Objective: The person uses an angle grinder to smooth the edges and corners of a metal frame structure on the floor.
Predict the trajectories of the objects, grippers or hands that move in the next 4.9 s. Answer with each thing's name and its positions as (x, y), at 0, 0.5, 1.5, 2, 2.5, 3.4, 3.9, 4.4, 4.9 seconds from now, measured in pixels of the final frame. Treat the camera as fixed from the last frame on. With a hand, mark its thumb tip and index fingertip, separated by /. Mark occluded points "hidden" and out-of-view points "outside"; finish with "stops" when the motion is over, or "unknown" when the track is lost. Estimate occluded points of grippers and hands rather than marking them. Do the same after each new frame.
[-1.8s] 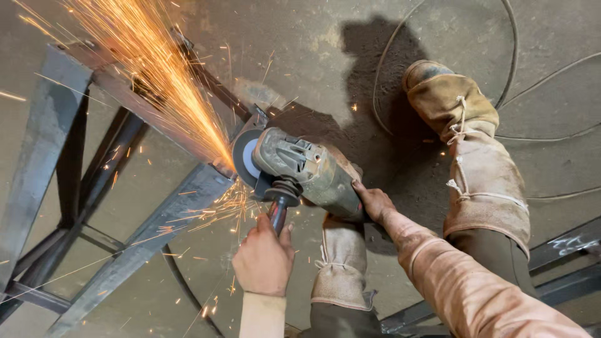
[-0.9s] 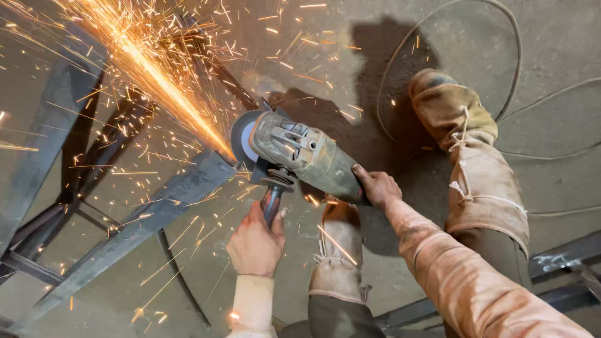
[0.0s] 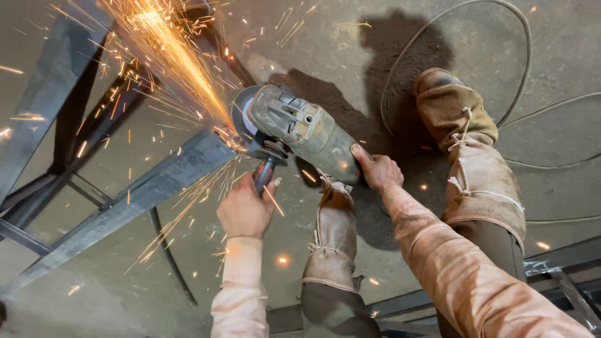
gray-green angle grinder: (300, 131) (300, 136) (289, 131) (286, 131) (291, 136) (304, 137) (303, 133) (298, 132) (296, 124)
left hand: (276, 185)/(255, 181) (273, 189)/(254, 184) (267, 188)/(247, 184) (265, 188)/(243, 182) (270, 196)/(249, 186) (279, 190)/(259, 189) stops
right hand: (355, 152)/(364, 165) (352, 151)/(366, 160) (343, 144)/(363, 146) (339, 140)/(362, 139) (345, 144)/(366, 147) (355, 150)/(363, 164) (359, 146)/(370, 157) (358, 148)/(374, 153) (359, 142)/(373, 148)

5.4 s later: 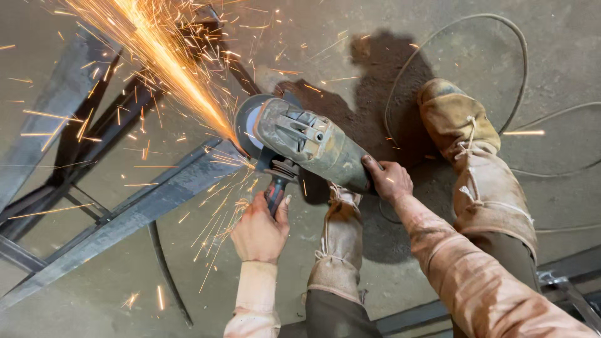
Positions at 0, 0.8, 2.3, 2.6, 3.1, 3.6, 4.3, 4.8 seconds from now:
gray-green angle grinder: (305, 141) (314, 153) (308, 148) (303, 138) (295, 143) (289, 143) (295, 144) (303, 148)
left hand: (286, 202)/(266, 198) (294, 201)/(273, 200) (283, 200)/(268, 197) (281, 196)/(265, 191) (277, 199)/(260, 192) (273, 199)/(259, 196) (276, 198)/(260, 193) (278, 196)/(258, 194)
right hand: (363, 159)/(372, 167) (362, 171)/(363, 197) (359, 164)/(365, 185) (361, 153)/(372, 162) (357, 154)/(374, 158) (351, 151)/(373, 152) (353, 154)/(373, 159) (353, 164)/(359, 188)

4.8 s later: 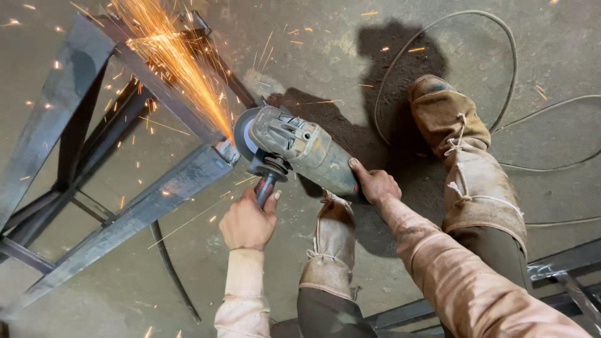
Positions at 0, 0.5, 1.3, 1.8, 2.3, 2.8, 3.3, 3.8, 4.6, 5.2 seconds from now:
gray-green angle grinder: (300, 148) (303, 149) (304, 150) (299, 145) (292, 135) (291, 138) (307, 158) (304, 171) (294, 168) (295, 159)
left hand: (275, 197)/(256, 195) (281, 195)/(259, 196) (283, 204)/(261, 200) (276, 194)/(256, 186) (275, 192)/(256, 192) (270, 184)/(253, 185) (273, 203)/(259, 204) (260, 217)/(250, 210) (248, 199)/(250, 184) (253, 192)/(254, 187)
right hand: (351, 163)/(358, 186) (353, 165)/(357, 192) (353, 167)/(356, 186) (351, 151)/(362, 163) (348, 144)/(373, 151) (340, 141)/(365, 157) (362, 157)/(378, 176) (370, 183)/(384, 196) (352, 170)/(367, 199) (354, 167)/(368, 199)

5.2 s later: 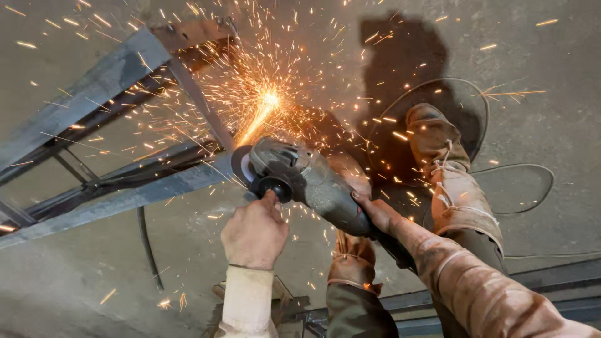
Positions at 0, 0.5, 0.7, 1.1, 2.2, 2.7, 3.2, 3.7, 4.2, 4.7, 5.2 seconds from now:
gray-green angle grinder: (308, 178) (311, 184) (308, 189) (312, 188) (313, 176) (310, 181) (311, 181) (305, 183) (317, 206) (308, 182) (306, 179)
left hand: (274, 206)/(272, 201) (276, 219)/(275, 200) (278, 216)/(277, 207) (283, 217)/(281, 206) (279, 205)/(279, 193) (281, 215)/(278, 196) (283, 213)/(281, 202) (280, 213)/(273, 200) (283, 228)/(281, 221) (276, 222)/(276, 207) (271, 219)/(272, 201)
right hand: (356, 194)/(361, 224) (358, 197)/(361, 223) (354, 197)/(359, 222) (358, 198)/(361, 221) (359, 188)/(365, 220) (357, 191)/(362, 218) (357, 195)/(358, 221) (349, 192)/(349, 213) (353, 197)/(365, 219) (358, 192)/(370, 209) (354, 190)/(359, 217)

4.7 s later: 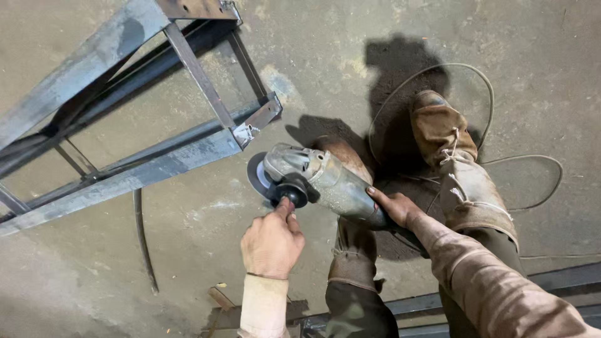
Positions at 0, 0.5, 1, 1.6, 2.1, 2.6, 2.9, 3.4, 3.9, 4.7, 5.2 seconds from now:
gray-green angle grinder: (321, 179) (319, 177) (321, 173) (319, 179) (321, 178) (321, 180) (322, 180) (325, 185) (313, 210) (318, 177) (316, 178)
left hand: (291, 218)/(290, 203) (287, 214)/(287, 197) (292, 210)/(291, 192) (294, 212)/(290, 192) (293, 206)/(292, 189) (296, 210)/(296, 193) (300, 210)/(300, 193) (307, 214)/(305, 195) (286, 236)/(282, 226) (292, 219)/(291, 197) (290, 219)/(290, 196)
right hand: (370, 191)/(381, 209) (367, 189)/(369, 216) (368, 182)/(374, 212) (364, 188)/(373, 214) (365, 194)/(369, 223) (361, 199)/(360, 223) (355, 200)/(351, 220) (357, 205)/(355, 226) (355, 209)/(368, 213) (363, 187)/(369, 211) (362, 189)/(365, 217)

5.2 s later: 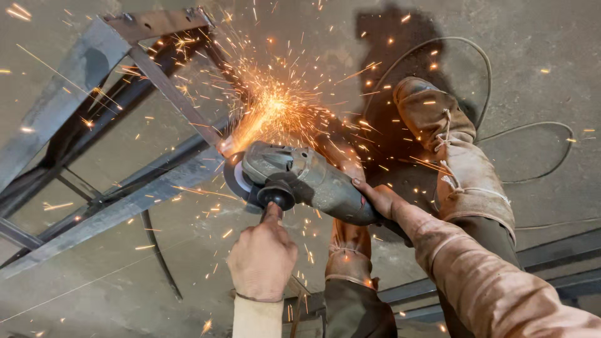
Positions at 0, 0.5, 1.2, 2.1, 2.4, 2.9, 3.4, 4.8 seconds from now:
gray-green angle grinder: (306, 178) (307, 174) (309, 177) (309, 179) (305, 171) (310, 173) (311, 175) (308, 165)
left hand: (278, 229)/(277, 206) (281, 220)/(280, 203) (281, 213)/(280, 195) (282, 213)/(282, 194) (279, 210)/(279, 190) (285, 215)/(285, 194) (287, 215)/(286, 195) (273, 211)/(271, 194)
right hand: (357, 181)/(365, 207) (360, 181)/(364, 212) (355, 182)/(361, 205) (354, 188)/(356, 210) (352, 183)/(351, 199) (354, 187)/(353, 208) (354, 190)/(348, 192) (361, 162)/(376, 183)

